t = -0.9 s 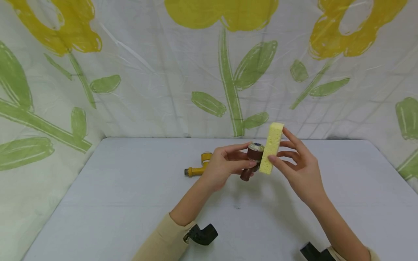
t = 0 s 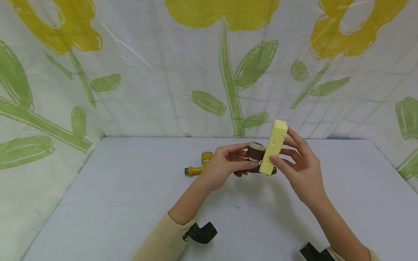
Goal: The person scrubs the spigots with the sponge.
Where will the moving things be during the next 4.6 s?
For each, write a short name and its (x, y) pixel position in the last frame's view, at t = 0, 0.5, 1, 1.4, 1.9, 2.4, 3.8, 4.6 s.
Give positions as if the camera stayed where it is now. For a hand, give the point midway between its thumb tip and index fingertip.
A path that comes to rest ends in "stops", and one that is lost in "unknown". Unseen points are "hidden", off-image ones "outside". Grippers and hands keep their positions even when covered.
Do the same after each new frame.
pale yellow sponge: (274, 147) (276, 147) (277, 147) (279, 146) (277, 147) (277, 153) (276, 154) (278, 161)
left hand: (252, 154) (251, 154) (251, 155) (251, 155) (252, 157) (244, 152) (238, 150) (238, 153)

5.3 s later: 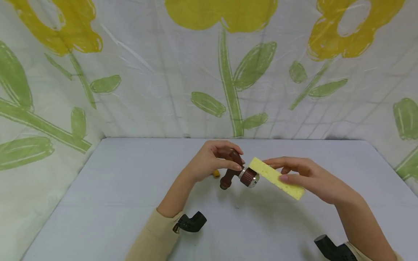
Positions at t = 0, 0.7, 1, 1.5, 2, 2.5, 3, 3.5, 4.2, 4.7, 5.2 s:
brown spigot: (237, 171) (234, 170) (235, 169) (235, 166) (237, 164) (240, 162) (245, 166) (242, 162) (245, 167) (245, 164) (243, 162)
pale yellow sponge: (276, 178) (274, 177) (275, 169) (274, 166) (274, 164) (269, 162) (273, 160) (270, 161) (270, 159) (273, 155) (268, 157)
left hand: (239, 161) (240, 159) (240, 157) (238, 152) (237, 150) (233, 150) (239, 157) (234, 151) (239, 156) (237, 154) (235, 151)
right hand: (269, 169) (265, 172) (264, 171) (264, 174) (264, 175) (267, 166) (269, 153) (271, 154) (267, 156) (273, 149) (268, 157)

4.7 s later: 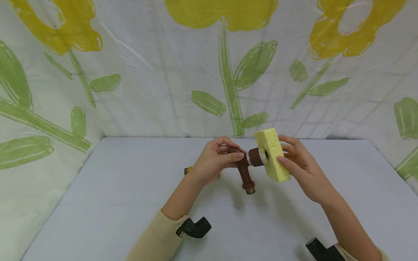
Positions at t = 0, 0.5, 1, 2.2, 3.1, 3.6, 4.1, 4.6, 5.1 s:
brown spigot: (245, 163) (242, 161) (243, 165) (245, 165) (241, 155) (247, 155) (250, 156) (253, 163) (254, 166)
pale yellow sponge: (273, 154) (269, 157) (273, 156) (273, 154) (290, 150) (302, 153) stops
left hand: (237, 153) (235, 150) (239, 156) (239, 154) (231, 142) (244, 149) (250, 150) (253, 159) (254, 162)
right hand: (274, 148) (268, 156) (270, 150) (272, 151) (288, 146) (299, 149) stops

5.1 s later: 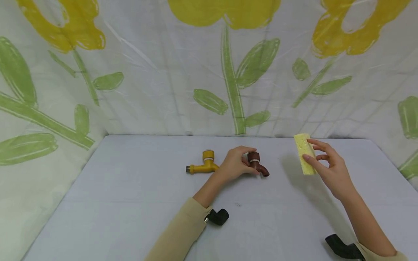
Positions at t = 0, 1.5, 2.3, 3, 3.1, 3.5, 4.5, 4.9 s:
brown spigot: (255, 165) (247, 169) stops
yellow spigot: (206, 165) (206, 165) (206, 165) (205, 167) (205, 167) (204, 168) (212, 155) (214, 153)
pale yellow sponge: (305, 154) (288, 155) (264, 151) (253, 148) (252, 148) (245, 150) (237, 157) (240, 156)
left hand: (255, 161) (225, 154) (197, 159) (198, 169) (198, 169) (197, 168) (200, 161) (200, 158)
right hand: (303, 148) (286, 150) (260, 146) (249, 144) (247, 143) (240, 145) (230, 155) (232, 154)

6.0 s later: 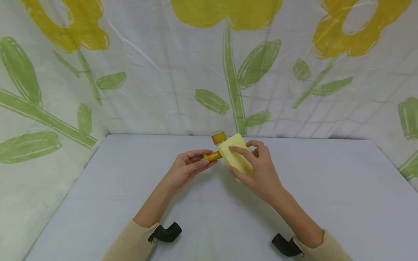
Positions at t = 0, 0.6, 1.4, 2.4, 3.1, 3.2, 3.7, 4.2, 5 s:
yellow spigot: (217, 149) (216, 150) (218, 149) (215, 149) (214, 147) (215, 144) (210, 150) (208, 160) (207, 158)
pale yellow sponge: (236, 155) (235, 155) (238, 153) (233, 156) (231, 158) (229, 160) (226, 163) (227, 167) (227, 169)
left hand: (207, 158) (208, 159) (208, 158) (209, 158) (210, 159) (209, 159) (202, 148) stops
right hand: (229, 160) (228, 160) (229, 159) (225, 161) (223, 163) (221, 164) (219, 170) stops

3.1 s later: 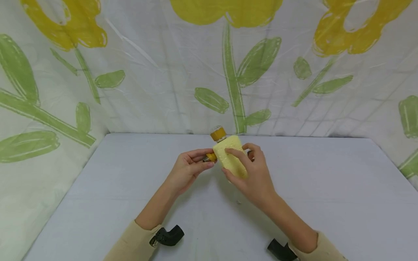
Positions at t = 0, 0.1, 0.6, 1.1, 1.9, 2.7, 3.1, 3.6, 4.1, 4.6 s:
yellow spigot: (214, 146) (215, 143) (210, 149) (208, 159) (206, 157) (206, 150) (203, 154) (201, 162) (201, 162) (205, 161)
pale yellow sponge: (231, 157) (229, 159) (226, 162) (227, 166) (227, 168) (222, 176) (224, 174) (230, 168) (234, 163) (236, 159)
left hand: (209, 158) (209, 158) (202, 147) (201, 146) (200, 144) (199, 144) (200, 147) stops
right hand: (223, 162) (221, 163) (219, 169) (221, 174) (219, 172) (215, 179) (217, 177) (222, 171) (227, 166) (229, 160)

